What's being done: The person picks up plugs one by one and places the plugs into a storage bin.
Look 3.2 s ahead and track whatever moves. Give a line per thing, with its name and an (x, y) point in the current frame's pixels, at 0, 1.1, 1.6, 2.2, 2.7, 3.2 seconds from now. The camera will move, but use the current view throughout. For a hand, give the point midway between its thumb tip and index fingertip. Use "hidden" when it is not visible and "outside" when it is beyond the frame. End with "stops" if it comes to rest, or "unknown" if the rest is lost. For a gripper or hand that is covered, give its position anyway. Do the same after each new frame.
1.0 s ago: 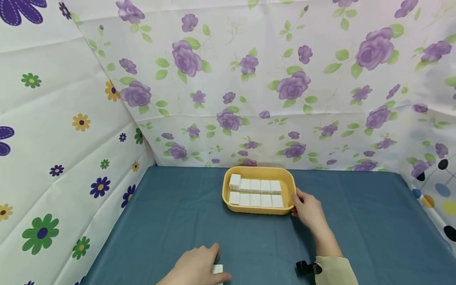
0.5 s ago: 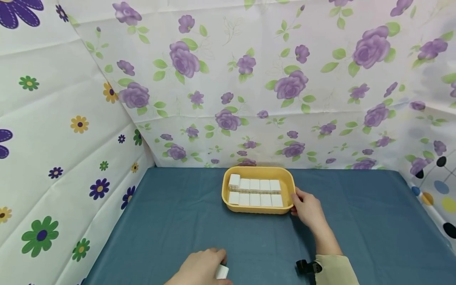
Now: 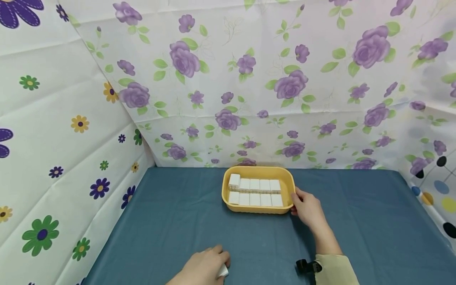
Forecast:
white cube plug: (223, 271) (235, 240) (248, 182) hidden hidden (245, 182)
left hand: (225, 272) (240, 237) (248, 182) (249, 180) (247, 178) (236, 162)

